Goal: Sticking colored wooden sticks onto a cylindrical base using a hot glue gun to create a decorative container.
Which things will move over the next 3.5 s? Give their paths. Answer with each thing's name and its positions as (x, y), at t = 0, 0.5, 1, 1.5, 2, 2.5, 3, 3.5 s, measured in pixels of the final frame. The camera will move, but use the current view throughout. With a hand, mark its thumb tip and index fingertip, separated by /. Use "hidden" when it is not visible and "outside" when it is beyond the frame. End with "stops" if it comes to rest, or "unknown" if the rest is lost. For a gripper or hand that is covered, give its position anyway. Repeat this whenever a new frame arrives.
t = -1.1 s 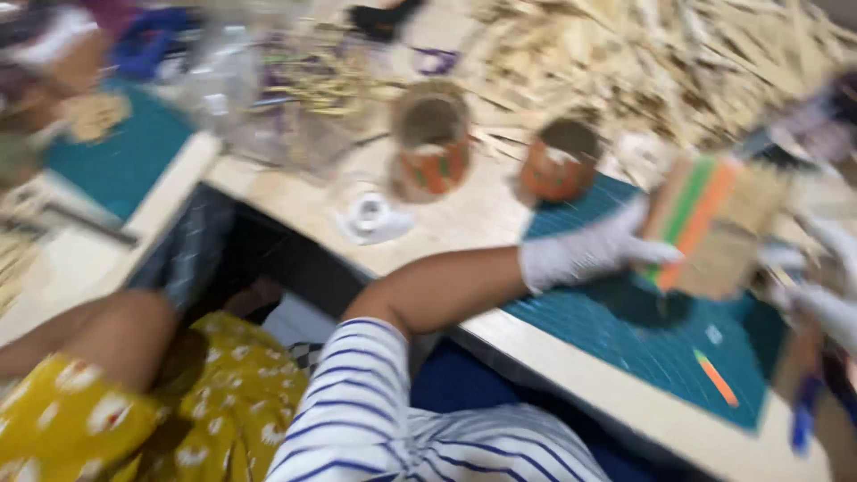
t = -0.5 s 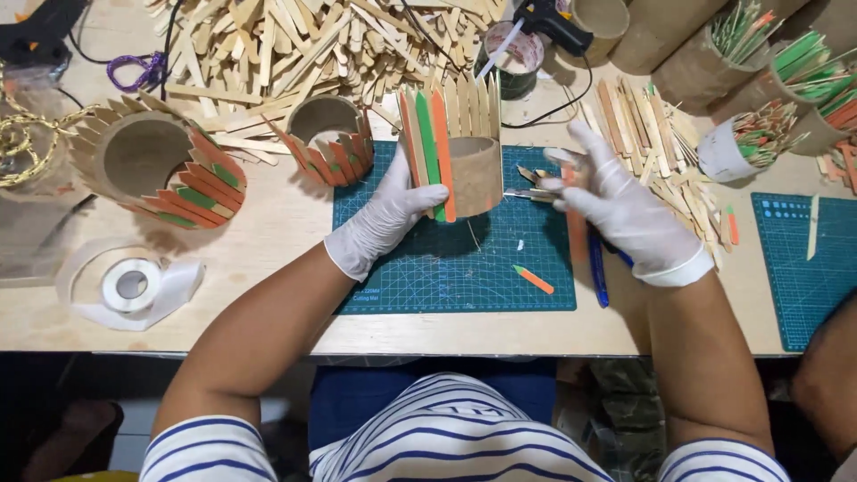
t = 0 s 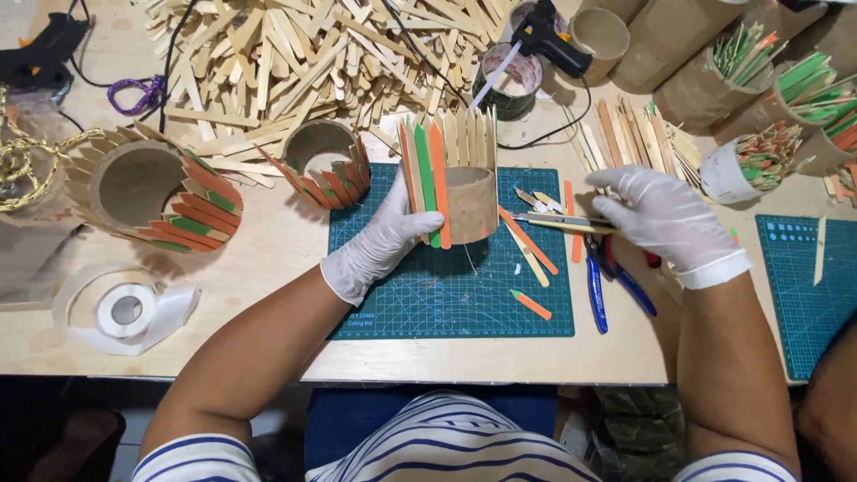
cardboard cylinder partly covered with orange, green and plain sticks: (450, 181) (450, 187) (450, 188) (439, 202) (453, 197) (464, 203) stops
black hot glue gun with long glue stick: (546, 37) (541, 38) (581, 8) (571, 71) (558, 154) (539, 190) (549, 202) (546, 203)
left hand: (441, 223)/(438, 150) (435, 226)/(431, 146) (435, 232)/(427, 148) (433, 251)/(422, 163) (462, 241)/(424, 147) (478, 250)/(437, 151) (482, 248)/(439, 152) (477, 254)/(438, 151)
right hand: (602, 202)/(596, 180) (570, 89)/(575, 37) (600, 82)/(610, 13) unknown

